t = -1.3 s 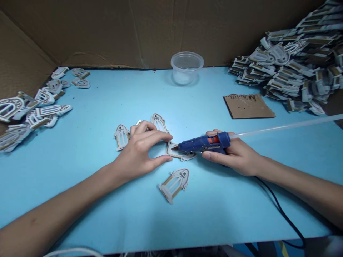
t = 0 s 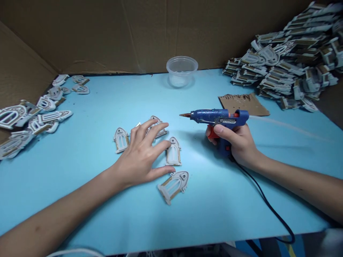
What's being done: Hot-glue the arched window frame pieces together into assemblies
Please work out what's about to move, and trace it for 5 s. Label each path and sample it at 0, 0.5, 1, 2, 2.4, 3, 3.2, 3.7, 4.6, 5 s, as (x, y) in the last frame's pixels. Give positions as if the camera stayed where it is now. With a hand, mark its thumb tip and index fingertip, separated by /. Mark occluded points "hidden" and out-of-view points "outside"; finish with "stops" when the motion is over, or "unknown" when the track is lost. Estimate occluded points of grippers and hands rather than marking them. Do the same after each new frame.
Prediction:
blue hot glue gun: (217, 119) (210, 141) (203, 144) (202, 144) (202, 145) (199, 157) (210, 126) (208, 144) (199, 145) (199, 144)
white arched window frame piece: (173, 151) (172, 153) (173, 153) (174, 153) (173, 152) (176, 148) (190, 121) (192, 123) stops
white arched window frame piece: (158, 126) (158, 126) (158, 126) (158, 126) (158, 126) (156, 128) (163, 134) (164, 151) (177, 154) (177, 154)
left hand: (172, 166)/(168, 147) (165, 155)/(170, 141) (171, 157)/(168, 145) (173, 159)/(169, 145) (174, 159)/(169, 145) (155, 132)/(159, 127) (156, 139)/(166, 137) (156, 153)/(165, 138) (168, 158)/(169, 145) (170, 161)/(169, 146)
right hand: (211, 126)/(212, 136) (204, 153)/(212, 154) (197, 154)/(212, 154) (196, 154)/(210, 156) (196, 155)/(207, 156) (194, 171)/(183, 156) (200, 138)/(194, 133) (202, 156)/(207, 156) (195, 154)/(195, 152) (195, 155)/(194, 152)

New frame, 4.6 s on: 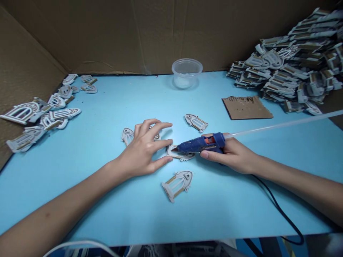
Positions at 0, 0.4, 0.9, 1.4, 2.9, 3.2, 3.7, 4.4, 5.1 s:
blue hot glue gun: (203, 144) (202, 144) (202, 145) (218, 125) (216, 128) (205, 141) (203, 141) (202, 141) (205, 142)
left hand: (172, 156)/(173, 144) (174, 159)/(173, 145) (174, 159)/(174, 144) (160, 153)/(174, 147) (170, 153)/(168, 145) (171, 152)/(167, 145) (174, 152)/(170, 145) stops
right hand: (199, 153)/(198, 151) (198, 153)/(197, 151) (200, 153)/(196, 151) (212, 131)/(206, 140) (211, 135)/(209, 145) (200, 150)/(200, 151) (199, 150)/(195, 151) (198, 151)/(195, 148) (200, 153)/(196, 151)

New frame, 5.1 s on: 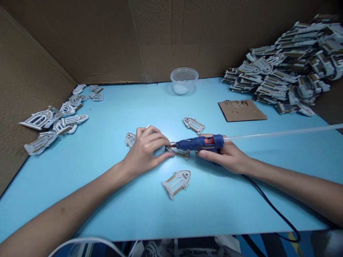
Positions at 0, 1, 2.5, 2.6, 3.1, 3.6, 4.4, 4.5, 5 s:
blue hot glue gun: (202, 143) (208, 131) (205, 141) (206, 141) (218, 123) (218, 118) (217, 119) stops
white arched window frame piece: (177, 151) (187, 139) (181, 121) stops
white arched window frame piece: hidden (166, 140) (184, 151) stops
white arched window frame piece: (130, 140) (130, 140) (130, 140) (130, 140) (130, 140) (136, 146) (140, 146) (140, 146) (145, 144)
left hand: (174, 153)/(170, 147) (163, 142)/(168, 137) (173, 160)/(172, 148) (174, 159)/(172, 146) (167, 151)/(173, 148) (147, 139)/(144, 132) (154, 139)/(149, 139) (153, 139)/(150, 135) (157, 136)/(151, 138)
right hand: (197, 153)/(194, 152) (202, 138)/(197, 137) (201, 148)/(202, 149) (203, 148)/(204, 146) (214, 129)/(211, 137) (212, 124)/(209, 134) stops

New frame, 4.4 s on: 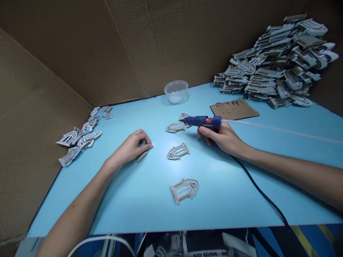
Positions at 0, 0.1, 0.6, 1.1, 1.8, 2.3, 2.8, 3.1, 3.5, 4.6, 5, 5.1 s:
blue hot glue gun: (204, 122) (203, 123) (203, 122) (194, 136) (197, 130) (194, 133) (193, 134) (193, 134) (192, 134) (191, 138) (198, 137) (200, 140)
white arched window frame piece: (178, 151) (178, 151) (178, 151) (174, 154) (175, 155) (174, 154) (174, 155) (174, 155) (173, 156) (172, 155) (169, 157) (170, 157)
left hand: (153, 146)/(150, 146) (153, 145)/(151, 143) (155, 142)/(150, 145) (164, 153)/(164, 156) (176, 158)/(175, 155) (177, 157)/(176, 156) (177, 158)/(176, 157) (176, 158)/(174, 157) (174, 158)/(173, 157) (176, 161)/(175, 159) (167, 165)/(170, 153) (169, 165)/(169, 152)
right hand: (198, 128)/(200, 137) (198, 128)/(199, 137) (198, 127)/(199, 137) (189, 145)/(181, 144) (191, 138)/(184, 142) (189, 142)/(184, 147) (188, 143)/(184, 147) (189, 144)/(184, 147) (188, 144)/(183, 147) (188, 147)/(179, 148) (194, 146)/(193, 148) (198, 150)/(198, 150)

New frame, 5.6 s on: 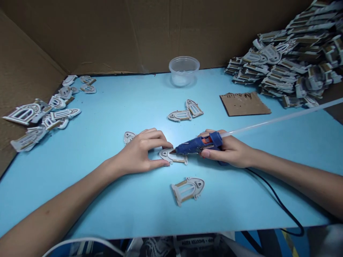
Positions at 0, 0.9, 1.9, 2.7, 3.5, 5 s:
blue hot glue gun: (201, 144) (200, 145) (216, 117) (207, 132) (197, 142) (209, 130)
white arched window frame piece: (174, 156) (174, 157) (174, 151) (173, 154) (177, 152) (200, 124)
white arched window frame piece: (130, 138) (130, 138) (130, 138) (130, 138) (130, 138) (154, 146)
left hand: (172, 163)/(173, 149) (172, 164)/(173, 149) (160, 148)/(175, 144) (167, 156)/(173, 142) (172, 161)/(168, 146) (154, 152)/(156, 140)
right hand: (198, 152)/(200, 151) (196, 153)/(209, 154) (214, 120)/(210, 135) (206, 138)/(206, 147) (194, 149)/(204, 154) (203, 138)/(201, 142)

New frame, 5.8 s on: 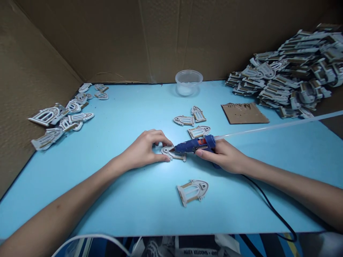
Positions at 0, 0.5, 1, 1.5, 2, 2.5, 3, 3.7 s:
blue hot glue gun: (196, 145) (207, 134) (205, 145) (200, 147) (198, 147) (216, 128) (217, 126) (201, 147)
white arched window frame piece: (174, 153) (174, 153) (175, 154) (176, 156) (176, 155) (179, 155) (180, 159) (179, 155)
left hand: (173, 159)/(173, 147) (173, 160)/(172, 148) (173, 168)/(171, 150) (164, 158)/(178, 147) (172, 160)/(176, 149) (175, 169)/(172, 150) (172, 165)/(181, 153) (177, 161)/(174, 148)
right hand: (195, 151)/(208, 158) (205, 142)/(202, 149) (203, 152)/(206, 159) (198, 155)/(207, 160) (196, 154)/(206, 160) (214, 132)/(206, 140) (215, 130)/(211, 142) (198, 153)/(202, 158)

